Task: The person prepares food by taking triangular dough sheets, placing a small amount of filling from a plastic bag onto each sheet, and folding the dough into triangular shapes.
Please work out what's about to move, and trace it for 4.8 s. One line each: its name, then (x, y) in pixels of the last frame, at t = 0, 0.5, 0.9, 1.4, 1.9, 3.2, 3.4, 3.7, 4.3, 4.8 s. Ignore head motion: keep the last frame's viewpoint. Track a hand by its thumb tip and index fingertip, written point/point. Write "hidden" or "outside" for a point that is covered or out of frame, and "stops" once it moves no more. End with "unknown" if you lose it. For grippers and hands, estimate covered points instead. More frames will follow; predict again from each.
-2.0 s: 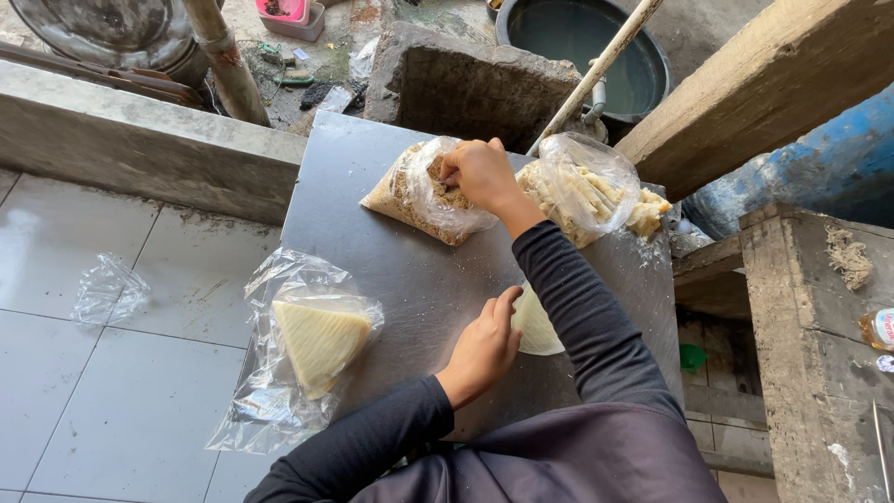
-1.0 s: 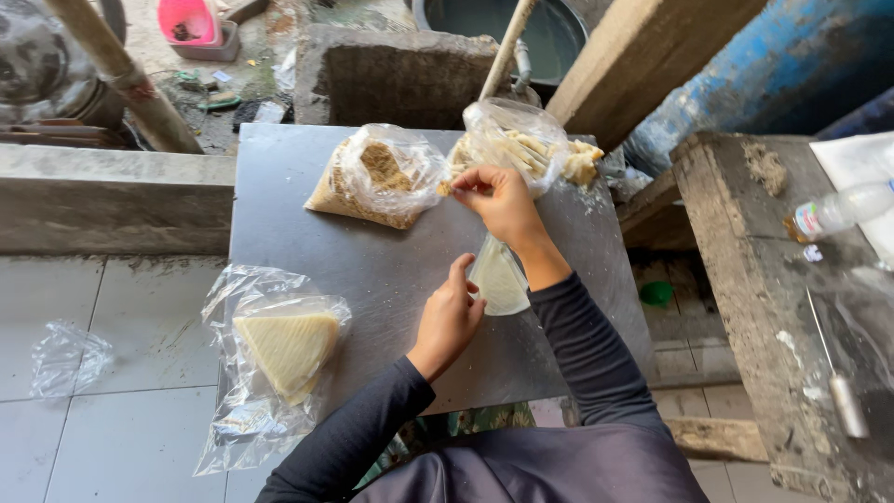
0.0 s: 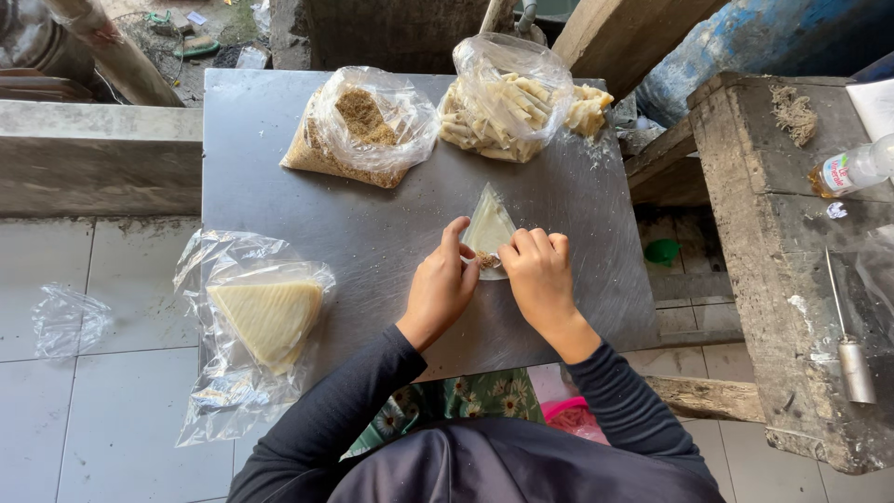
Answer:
small white scoop: (493, 258) (517, 245) (357, 112) stops
left hand: (474, 263)/(463, 221) (476, 266)/(469, 222) (483, 269)/(476, 224) (482, 272)/(482, 222) (489, 270)/(488, 225) (479, 252)/(481, 231) (479, 246)/(472, 217) (493, 265)/(491, 244) (481, 246)/(484, 213) (485, 243)/(471, 215)
right hand: (507, 256)/(505, 258) (528, 239)/(524, 236) (386, 113)/(389, 95) (520, 260)/(533, 252) (500, 268)/(503, 258) (495, 254)/(496, 247) (493, 254)/(506, 241) (499, 261)/(503, 252) (495, 249)/(501, 244) (496, 247)/(503, 240)

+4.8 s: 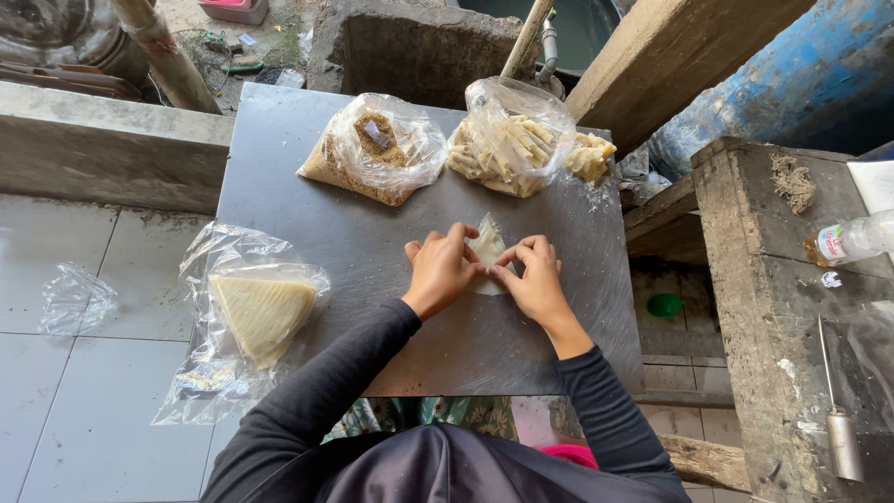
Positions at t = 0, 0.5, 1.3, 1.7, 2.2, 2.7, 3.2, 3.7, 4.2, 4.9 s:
left hand: (481, 267)/(471, 238) (483, 259)/(472, 241) (470, 266)/(473, 241) (472, 274)/(480, 255) (463, 255)/(454, 218) (466, 280)/(456, 239) (465, 280)/(463, 245) stops
right hand: (492, 272)/(500, 266) (494, 261)/(502, 260) (490, 269)/(495, 263) (492, 279)/(497, 274) (492, 261)/(499, 249) (488, 268)/(493, 249) (511, 112)/(519, 104) (378, 148)/(385, 140) (381, 128)/(379, 129) (373, 149)/(373, 147)

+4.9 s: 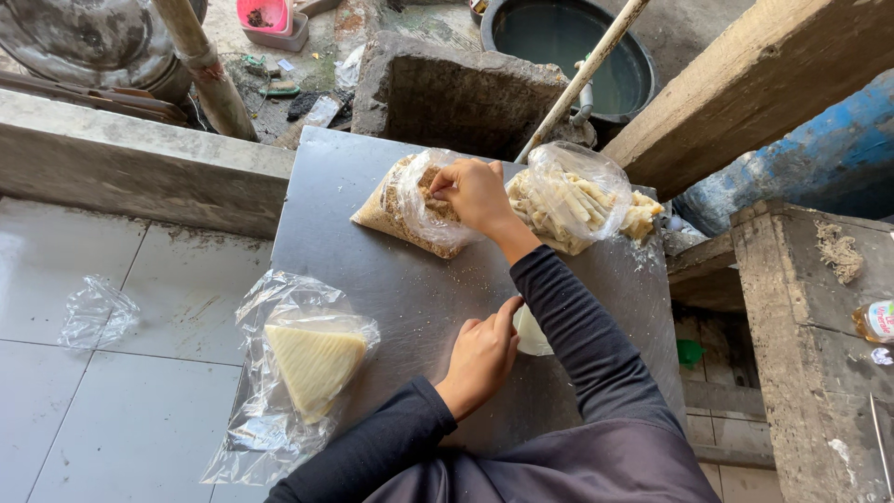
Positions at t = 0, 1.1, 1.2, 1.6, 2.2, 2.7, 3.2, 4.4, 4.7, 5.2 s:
small white scoop: (430, 193) (543, 325) (543, 328) (548, 322) (555, 313) (422, 185) stops
triangular dough sheet: (532, 331) (532, 331) (532, 331) (532, 331) (532, 331) (532, 331) (544, 315) stops
left hand: (516, 339)/(519, 298) (518, 336)/(518, 298) (516, 335)/(520, 298) (520, 335)/(523, 299) (520, 334)/(527, 300) (526, 341)/(534, 305) (527, 335)/(536, 301) (516, 336)/(545, 316) (520, 340)/(545, 328) (517, 336)/(546, 310)
right hand: (433, 194)/(434, 193) (551, 326)/(549, 320) (554, 329)/(552, 326) (549, 329)/(550, 332) (571, 317)/(575, 313) (521, 227)/(521, 218) (558, 340)/(565, 340) (539, 353)/(537, 332) (540, 350)/(536, 338) (537, 358)/(535, 332)

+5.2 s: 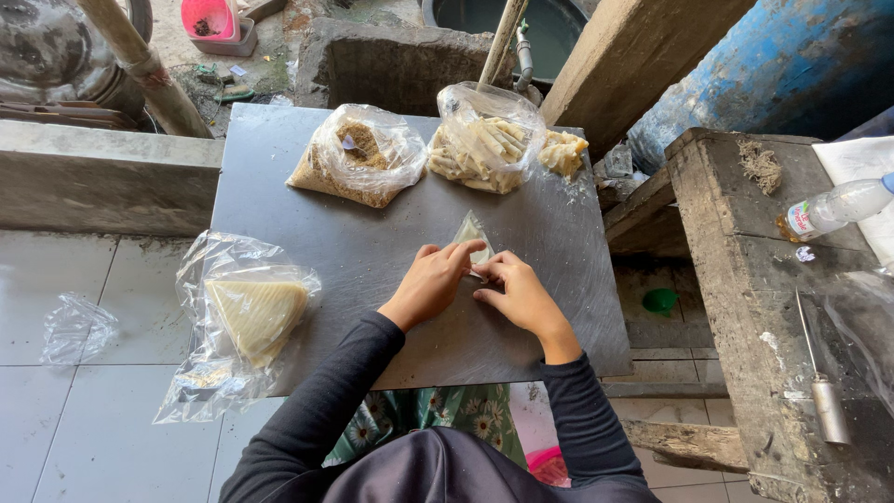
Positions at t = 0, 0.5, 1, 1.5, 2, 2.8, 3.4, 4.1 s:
left hand: (457, 275)/(479, 246) (467, 258)/(469, 233) (457, 259)/(471, 237) (473, 258)/(452, 230) (465, 250)/(459, 230) (458, 239)/(462, 222) (454, 249)/(463, 232) (461, 229)/(439, 189)
right hand: (479, 294)/(475, 271) (478, 261)/(482, 254) (480, 262)/(483, 256) (475, 260)/(485, 257) (478, 256)/(484, 252) (474, 248)/(480, 243) (475, 254)/(480, 248) (465, 229)/(480, 223)

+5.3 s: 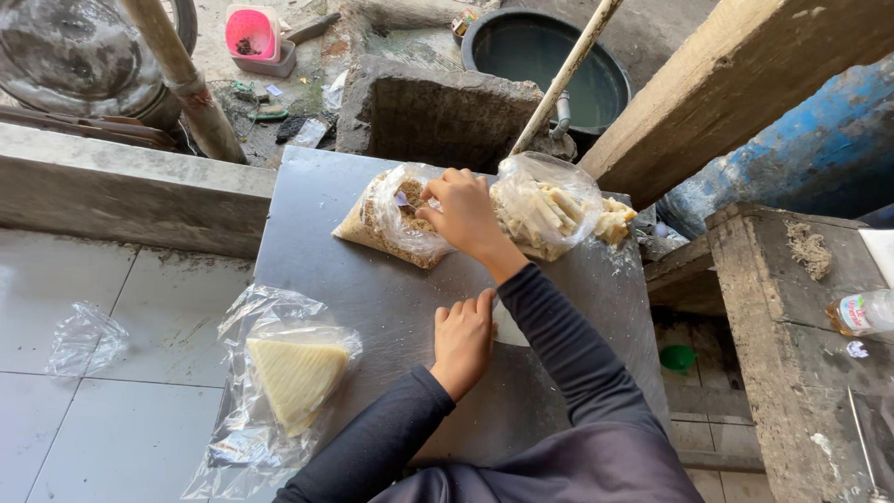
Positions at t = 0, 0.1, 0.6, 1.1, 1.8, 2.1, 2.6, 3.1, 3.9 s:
small white scoop: (402, 200) (400, 200) hidden hidden (498, 255) (523, 305) hidden hidden hidden
right hand: (417, 214)/(427, 200) (408, 211)/(414, 199) (423, 178)/(424, 187) (422, 191)/(417, 194) (512, 257)/(506, 252) (534, 307)/(530, 306) (534, 319)/(527, 319) (534, 317)/(534, 321) (549, 332)/(545, 333)

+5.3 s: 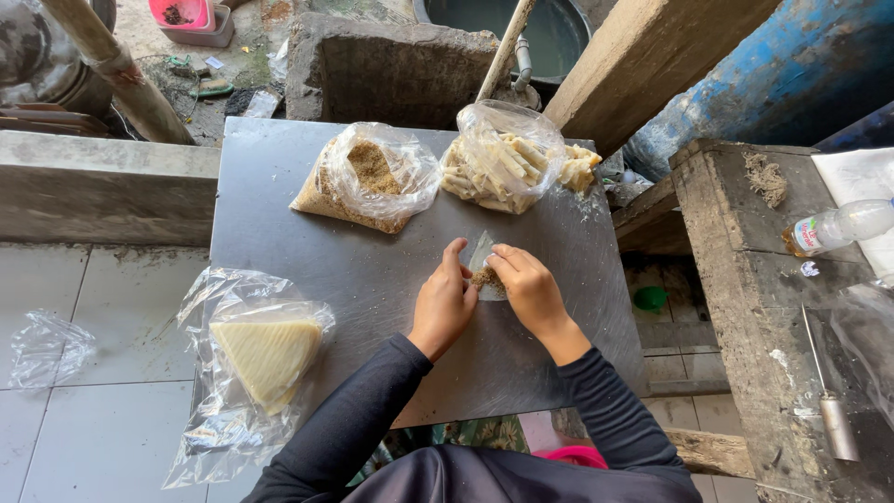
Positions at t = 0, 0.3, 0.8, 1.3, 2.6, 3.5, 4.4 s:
small white scoop: (486, 268) (486, 270) (495, 266) (481, 268) (372, 158) stops
left hand: (470, 285)/(460, 241) (471, 285)/(460, 241) (470, 285)/(459, 241) (467, 285)/(458, 241) (479, 284)/(475, 244) (471, 299)/(489, 258) (481, 271)/(479, 244)
right hand: (500, 268)/(491, 256) (498, 280)/(491, 267) (508, 274)/(499, 263) (493, 272)/(485, 258) (518, 294)/(528, 285) (496, 295)/(492, 281) (486, 269)/(491, 262)

